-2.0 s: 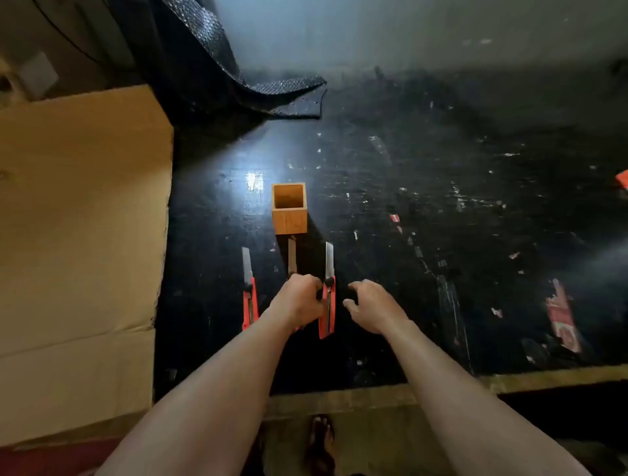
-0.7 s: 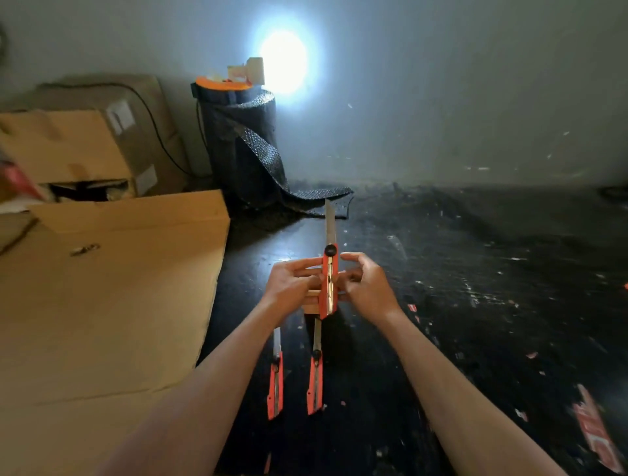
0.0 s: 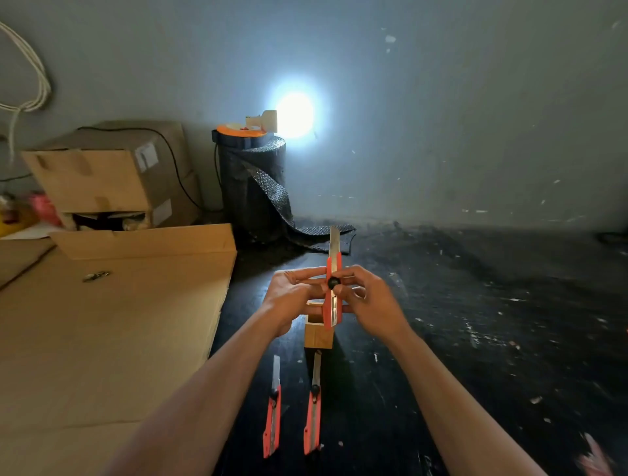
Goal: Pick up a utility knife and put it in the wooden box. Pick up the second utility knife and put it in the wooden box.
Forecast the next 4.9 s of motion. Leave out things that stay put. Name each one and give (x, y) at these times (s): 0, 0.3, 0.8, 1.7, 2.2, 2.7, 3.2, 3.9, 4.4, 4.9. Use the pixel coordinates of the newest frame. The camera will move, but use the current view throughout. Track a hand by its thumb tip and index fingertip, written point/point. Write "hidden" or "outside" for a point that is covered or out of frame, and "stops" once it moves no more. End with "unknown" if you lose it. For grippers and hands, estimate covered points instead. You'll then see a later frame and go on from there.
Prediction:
red utility knife: (334, 285) (334, 278) (329, 270) (332, 262) (333, 264) (334, 279) (328, 289) (326, 305) stops
left hand: (327, 290)/(333, 274) (328, 281)/(332, 266) (324, 270)/(325, 255) (328, 264)/(330, 247) (327, 267)/(329, 250) (328, 283)/(329, 268) (321, 319)/(306, 298) (324, 319)/(319, 303) (312, 367)/(307, 350) (316, 411)/(322, 403)
right hand: (336, 284)/(332, 277) (336, 295)/(331, 289) (329, 297)/(329, 287) (328, 290)/(329, 273) (324, 289)/(336, 284) (333, 266)/(335, 260) (332, 279)/(332, 277) (332, 294)/(333, 289) (328, 343)/(331, 336) (317, 409)/(317, 404)

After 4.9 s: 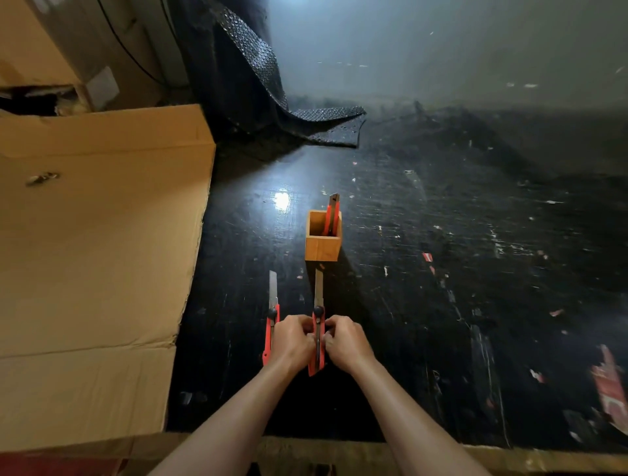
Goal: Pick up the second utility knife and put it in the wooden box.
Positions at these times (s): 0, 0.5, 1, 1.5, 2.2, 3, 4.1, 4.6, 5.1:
red utility knife: (318, 336) (325, 314) (330, 224) (334, 199) (337, 184) (341, 175) (336, 183) (333, 193) (322, 216)
left hand: (319, 334)/(325, 326) (320, 319)/(326, 301) (321, 235)/(327, 207) (325, 211)/(332, 179) (326, 190)/(334, 158) (329, 185)/(336, 151) (327, 193)/(330, 161) (310, 213)/(304, 195) (318, 235)/(311, 213)
right hand: (321, 333)/(320, 325) (329, 317)/(330, 305) (339, 211)/(343, 186) (336, 191)/(330, 179) (340, 228)/(334, 213) (332, 222)/(345, 201) (333, 205)/(352, 196) (337, 176)/(340, 170) (325, 203)/(323, 202)

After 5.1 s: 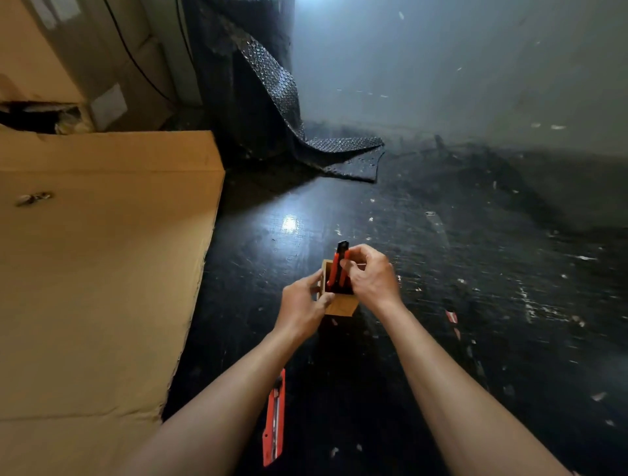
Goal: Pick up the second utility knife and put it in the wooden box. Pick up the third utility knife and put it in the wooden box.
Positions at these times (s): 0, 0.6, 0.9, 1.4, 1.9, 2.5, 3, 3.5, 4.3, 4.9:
red utility knife: (276, 410) (276, 410) (276, 410) (275, 412) (304, 375) (367, 284) (366, 258) (386, 253) (407, 235) (397, 234)
left hand: (335, 294)/(327, 267) (326, 303)/(310, 276) (282, 359)/(275, 334) (272, 429)/(269, 409) (295, 394)/(302, 374) (341, 321)/(366, 274) (350, 295)/(365, 241) (370, 280)/(380, 229) (392, 261)/(401, 209) (386, 262)/(389, 206)
right hand: (345, 259)/(343, 257) (338, 271)/(337, 265) (302, 337)/(301, 323) (277, 423)/(273, 407) (309, 388)/(309, 364) (391, 269)/(393, 225) (381, 292)/(366, 283) (391, 327)/(382, 303) (406, 323)/(415, 298) (398, 320)/(406, 301)

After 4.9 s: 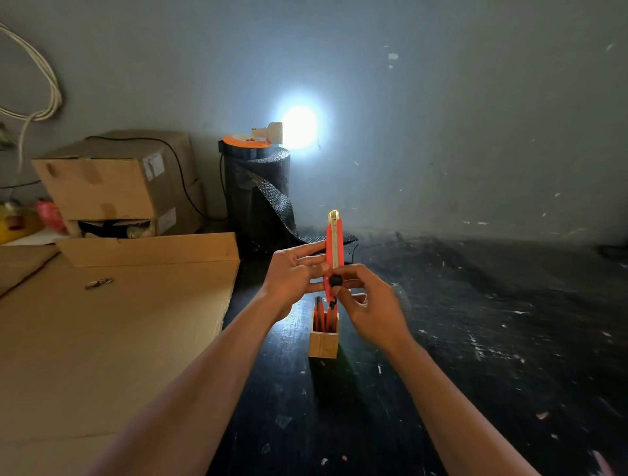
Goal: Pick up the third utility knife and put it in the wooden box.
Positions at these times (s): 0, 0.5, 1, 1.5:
red utility knife: (334, 255) (332, 273) (337, 284) (329, 308)
left hand: (328, 265)/(329, 243) (324, 289)/(330, 265) (318, 315)/(310, 300) (324, 330)/(320, 314)
right hand: (335, 288)/(334, 273) (335, 275)/(345, 263) (341, 283)/(341, 276) (332, 309)/(332, 309)

